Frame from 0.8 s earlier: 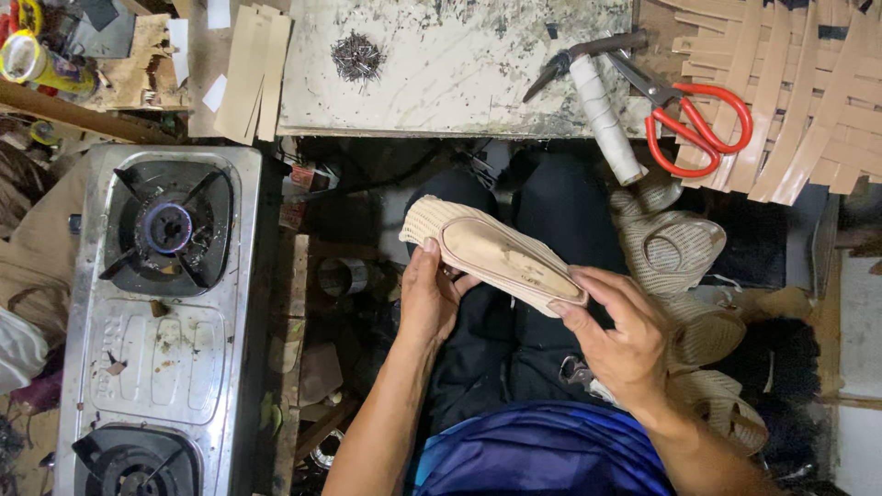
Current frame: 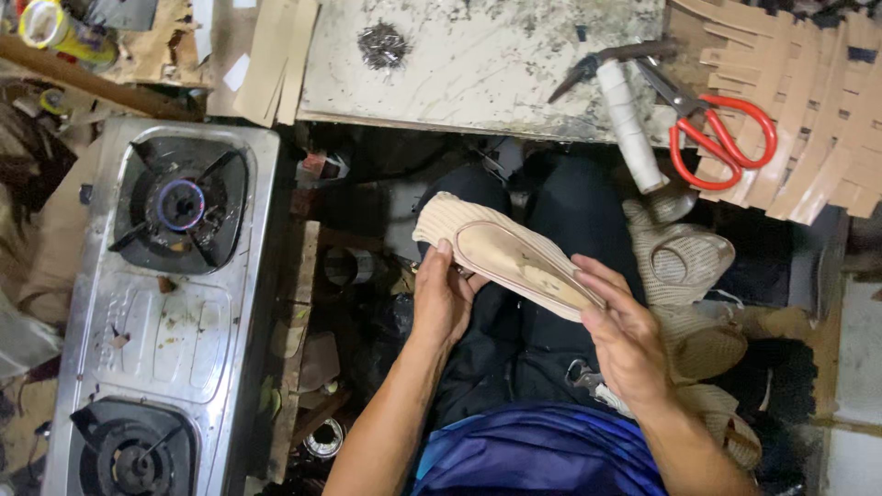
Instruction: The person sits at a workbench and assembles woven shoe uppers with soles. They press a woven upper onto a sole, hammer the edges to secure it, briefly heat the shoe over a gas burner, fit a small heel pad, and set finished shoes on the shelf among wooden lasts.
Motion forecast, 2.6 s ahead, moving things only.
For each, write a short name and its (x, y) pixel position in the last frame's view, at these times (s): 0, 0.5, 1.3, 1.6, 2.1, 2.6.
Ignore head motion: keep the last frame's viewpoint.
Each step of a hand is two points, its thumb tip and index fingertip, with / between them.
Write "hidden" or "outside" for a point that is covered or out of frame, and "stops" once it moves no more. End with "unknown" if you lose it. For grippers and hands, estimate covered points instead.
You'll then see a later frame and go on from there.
beige woven shoe on a last: (507, 258) (514, 284) (519, 297) (536, 299) (573, 317) (571, 317)
lasting pliers with white-wrapped handles: (597, 387) (597, 387) (609, 385) (682, 402) (641, 319) (632, 300)
left hand: (443, 243)/(468, 230) (419, 272)/(446, 220) (522, 274)/(518, 235) (545, 275)/(524, 213) (597, 298)/(583, 226) (602, 303)/(591, 227)
right hand: (587, 314)/(578, 278) (646, 352)/(609, 281) (606, 410)/(600, 349) (675, 390)/(616, 349) (633, 333)/(628, 309) (662, 329)/(633, 273)

